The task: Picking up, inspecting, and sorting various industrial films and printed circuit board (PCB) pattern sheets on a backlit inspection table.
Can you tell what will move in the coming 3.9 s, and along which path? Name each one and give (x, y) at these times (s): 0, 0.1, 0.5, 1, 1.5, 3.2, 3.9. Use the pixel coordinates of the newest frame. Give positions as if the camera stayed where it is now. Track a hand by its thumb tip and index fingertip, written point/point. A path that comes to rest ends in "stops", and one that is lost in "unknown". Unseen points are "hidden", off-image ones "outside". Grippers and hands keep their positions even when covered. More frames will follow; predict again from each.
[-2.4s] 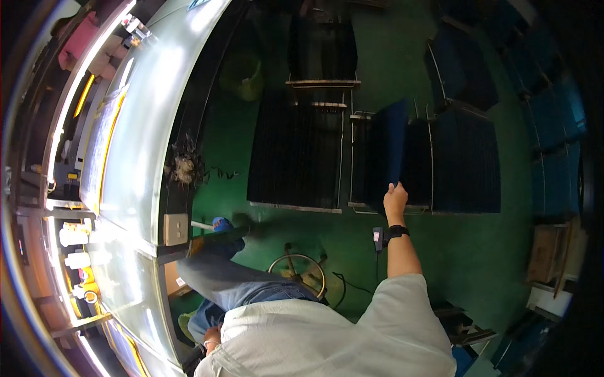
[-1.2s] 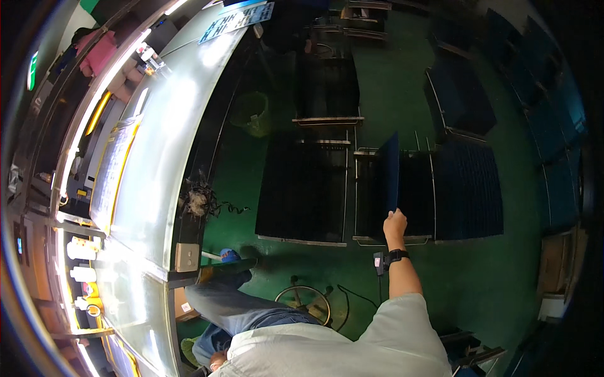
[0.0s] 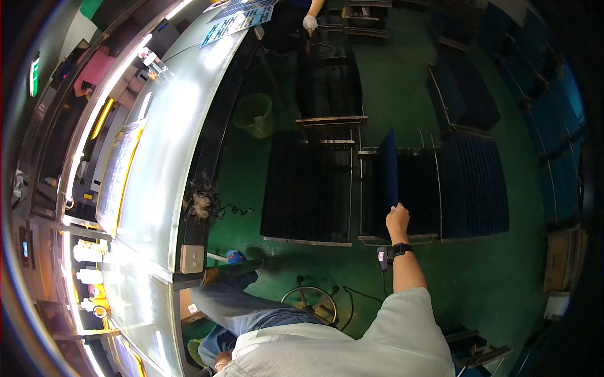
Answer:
pale blue patterned sheet: hidden hidden hidden hidden hidden outside (163, 372)
right hand: (392, 207)/(396, 206) (390, 205)/(394, 203) (353, 185)/(362, 170) (118, 311)/(114, 317) (95, 366)/(85, 363) (170, 369)/(170, 373) (152, 354)/(147, 356)

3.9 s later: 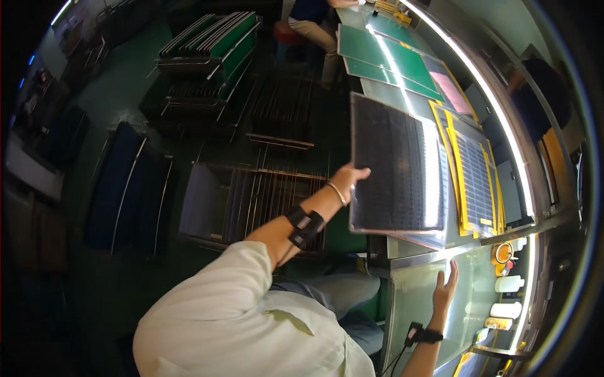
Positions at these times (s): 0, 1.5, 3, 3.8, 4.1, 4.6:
black copper-edged PCB panel: hidden (279, 190) (419, 309) (440, 332) (448, 339) (409, 327)
left hand: (369, 169)/(370, 164) (274, 185)/(255, 193) (462, 258)/(453, 253) (478, 271)/(465, 281) (437, 313)/(428, 313) (368, 356)/(367, 353)
right hand: (442, 273)/(451, 261) (343, 250)/(347, 239) (350, 345)/(338, 346) outside outside (461, 330)/(464, 325)

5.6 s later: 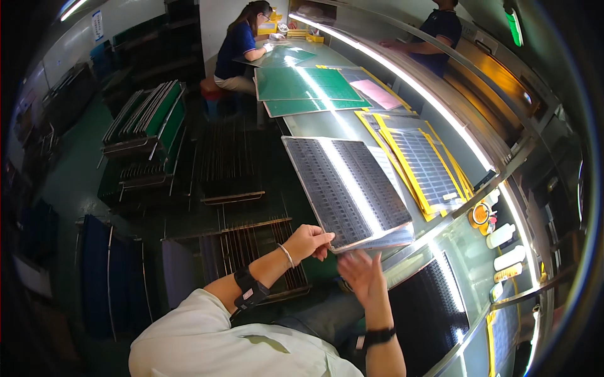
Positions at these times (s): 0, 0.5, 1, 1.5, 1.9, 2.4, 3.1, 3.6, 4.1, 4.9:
black copper-edged PCB panel: (347, 190) (427, 147) (347, 207) (341, 217) (334, 203) (350, 204) stops
transparent patterned film: hidden hidden (346, 208) (362, 199) (391, 240) (388, 321) (421, 320) stops
left hand: (333, 234)/(328, 246) (278, 178)/(320, 190) (295, 204)/(319, 208) (309, 213)/(319, 216) (311, 208)/(302, 203) (330, 313)/(329, 305) (366, 297)/(369, 289) (367, 297)/(370, 291) (368, 296)/(376, 288) (364, 291)/(372, 285)
right hand: (379, 255)/(357, 251) (420, 221)/(426, 213) (325, 276)/(331, 251) (384, 235)/(380, 231) (457, 328)/(460, 320) outside outside stops

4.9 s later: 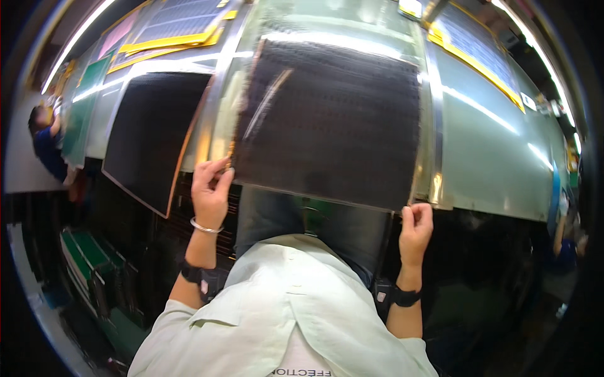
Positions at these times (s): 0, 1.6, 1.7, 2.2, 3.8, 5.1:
black copper-edged PCB panel: (154, 139) (154, 139) (154, 139) (154, 139) (154, 139) (167, 89)
black copper-edged PCB panel: (328, 123) (328, 123) (328, 123) (328, 123) (325, 63) (337, 135)
left hand: (232, 173)/(230, 159) (287, 71)/(277, 48) (289, 61)/(277, 41) (288, 59)/(276, 38) (101, 38)/(117, 32) (136, 196)/(140, 177)
right hand: (409, 209)/(412, 214) (420, 93)/(423, 73) (421, 93)/(424, 74) (420, 97)/(426, 76) outside/(417, 14) (216, 38)/(209, 38)

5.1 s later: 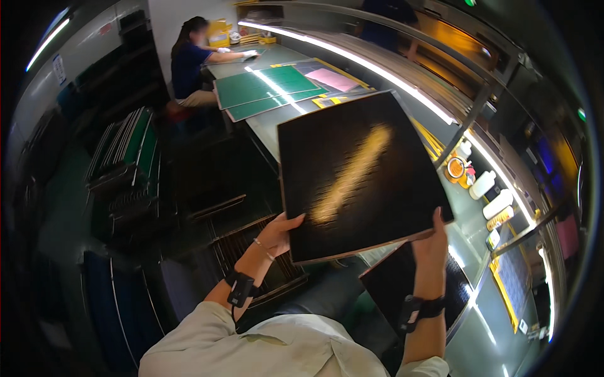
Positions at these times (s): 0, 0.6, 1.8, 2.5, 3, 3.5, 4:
black copper-edged PCB panel: (359, 179) (310, 194) (180, 235) (238, 249) (247, 246) (254, 238) hidden
transparent patterned film: hidden (306, 194) (458, 212) (427, 296) (427, 303) (423, 306) (391, 301)
left hand: (302, 215)/(312, 207) (267, 200)/(287, 197) (162, 248)/(163, 244) (249, 261)/(243, 253) (258, 262)/(251, 254) (264, 252)/(257, 246) (322, 284)/(321, 299)
right hand: (439, 210)/(431, 201) (298, 266)/(291, 241) (527, 316)/(518, 316) (447, 359)/(444, 359) (445, 362)/(444, 357) (448, 361)/(446, 358) (430, 369)/(432, 365)

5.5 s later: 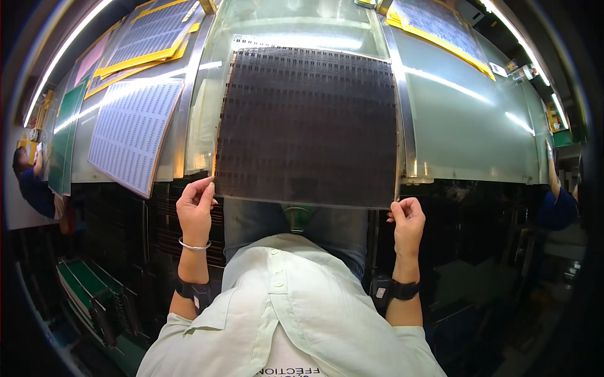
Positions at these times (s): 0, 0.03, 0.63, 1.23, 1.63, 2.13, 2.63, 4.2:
left hand: (212, 186)/(213, 180) (211, 186)/(211, 180) (220, 188)/(212, 178) (219, 197)/(225, 179) (241, 130)/(234, 104) (258, 68)/(248, 50) (254, 131)/(223, 103) (239, 287)/(245, 287)
right hand: (394, 203)/(397, 208) (393, 202)/(395, 207) (399, 203)/(403, 208) (395, 125)/(395, 102) (388, 87)/(390, 66) (393, 94)/(398, 71) (411, 203)/(409, 195) unknown

